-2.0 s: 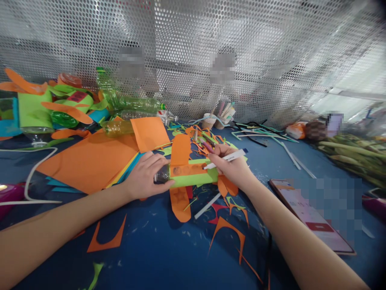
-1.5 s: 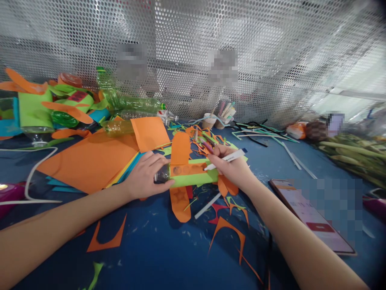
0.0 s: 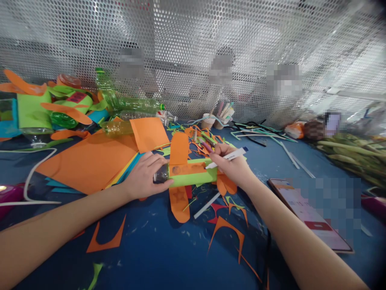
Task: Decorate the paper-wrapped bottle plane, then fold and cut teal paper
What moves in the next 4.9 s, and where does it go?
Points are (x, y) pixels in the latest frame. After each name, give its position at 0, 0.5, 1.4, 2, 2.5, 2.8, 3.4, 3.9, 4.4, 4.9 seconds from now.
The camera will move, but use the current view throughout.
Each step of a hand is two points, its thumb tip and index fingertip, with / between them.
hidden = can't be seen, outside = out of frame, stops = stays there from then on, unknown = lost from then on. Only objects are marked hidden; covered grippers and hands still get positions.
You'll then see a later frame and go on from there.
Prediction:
green paper-wrapped bottle plane with orange wings: (191, 172) (190, 168) (187, 161) (184, 158) (184, 158) (184, 158) (184, 158) (184, 158) (190, 157) (187, 157)
white marker: (227, 158) (255, 145) (240, 142) (210, 170) (193, 178) (184, 180) (175, 191) (187, 147) (203, 137) (203, 137)
left hand: (173, 180)/(169, 165) (170, 171)/(167, 160) (147, 153)/(155, 144) (182, 185)/(181, 172) (182, 186)/(179, 190) (166, 163)/(168, 175) (167, 154)/(174, 176) (179, 114)/(189, 137) (200, 172)/(199, 159) (198, 174)/(201, 161)
right hand: (209, 154)/(222, 160) (247, 128)/(249, 143) (244, 130)/(235, 138) (195, 160)/(209, 169) (194, 162)/(195, 176) (183, 177)/(183, 179) (174, 195)/(174, 207) (202, 147)/(197, 159) (209, 143)/(208, 139) (202, 144)/(202, 141)

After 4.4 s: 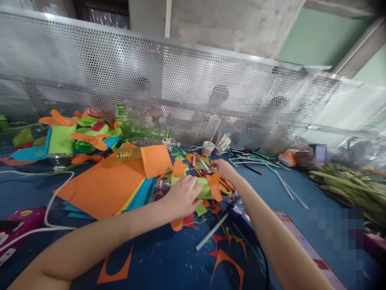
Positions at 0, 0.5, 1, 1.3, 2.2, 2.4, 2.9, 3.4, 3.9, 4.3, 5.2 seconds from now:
purple marker: hidden (207, 169) (210, 157) (208, 173) (228, 203) (234, 200) (248, 200) (237, 200) (239, 198) (237, 201) (241, 198)
left hand: (202, 202)/(202, 189) (201, 204)/(203, 191) (202, 182)/(201, 166) (204, 175)/(203, 174) (222, 211)/(220, 219) (224, 213)/(214, 211) (209, 191)/(211, 185) (208, 193)/(211, 188) stops
right hand: (210, 171)/(209, 167) (203, 171)/(203, 168) (215, 160)/(208, 158) (219, 174)/(213, 169) (213, 197)/(221, 206) (229, 189)/(234, 198) (237, 184)/(237, 194) (224, 188)/(231, 196) (227, 187)/(233, 193) (223, 191)/(231, 198) (226, 188)/(235, 196)

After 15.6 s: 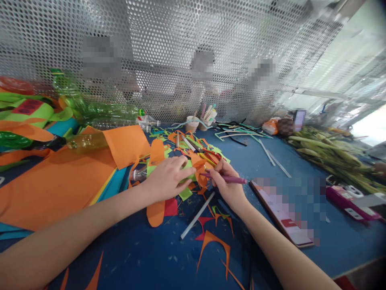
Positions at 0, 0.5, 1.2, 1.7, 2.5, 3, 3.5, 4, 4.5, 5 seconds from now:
purple marker: (225, 178) (224, 178) (227, 177) (226, 176) (226, 176) (226, 177) (225, 177) (226, 177) (229, 175) (237, 174)
left hand: (190, 179)/(194, 172) (191, 179)/(193, 172) (190, 179)/(193, 172) (190, 178)/(193, 172) (191, 178)/(193, 172) (191, 178)/(193, 172) (191, 179)/(193, 172) (191, 178)/(193, 172) (190, 178)/(193, 171) (192, 174)/(193, 161)
right hand: (210, 169)/(218, 177) (208, 169)/(218, 177) (212, 167)/(220, 175) (211, 168)/(219, 175) (212, 168)/(220, 176) (211, 168)/(220, 176) (210, 168)/(220, 176) (211, 168)/(220, 176) (215, 166)/(223, 175) (226, 159)/(225, 169)

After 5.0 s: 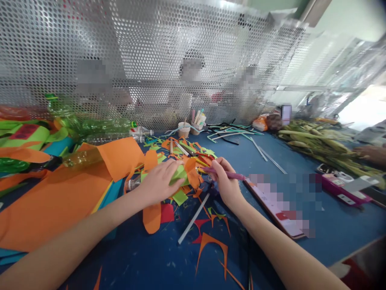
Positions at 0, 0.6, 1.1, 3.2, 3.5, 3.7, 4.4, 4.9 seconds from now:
green paper-wrapped bottle plane with orange wings: (164, 178) (164, 177) (170, 171) (181, 172) (181, 170) (177, 171) stops
purple marker: (225, 173) (222, 171) (225, 169) (212, 184) (167, 213) (182, 174) (186, 174) (175, 184)
left hand: (184, 179)/(184, 166) (185, 177)/(187, 158) (186, 154)/(186, 139) (158, 178)/(158, 166) (156, 177)/(155, 170) stops
right hand: (213, 161)/(214, 170) (213, 161)/(211, 160) (215, 160)/(213, 162) (203, 170)/(192, 171) (149, 204)/(153, 206) (176, 166)/(177, 176) (175, 167)/(177, 173) (162, 176)/(169, 183)

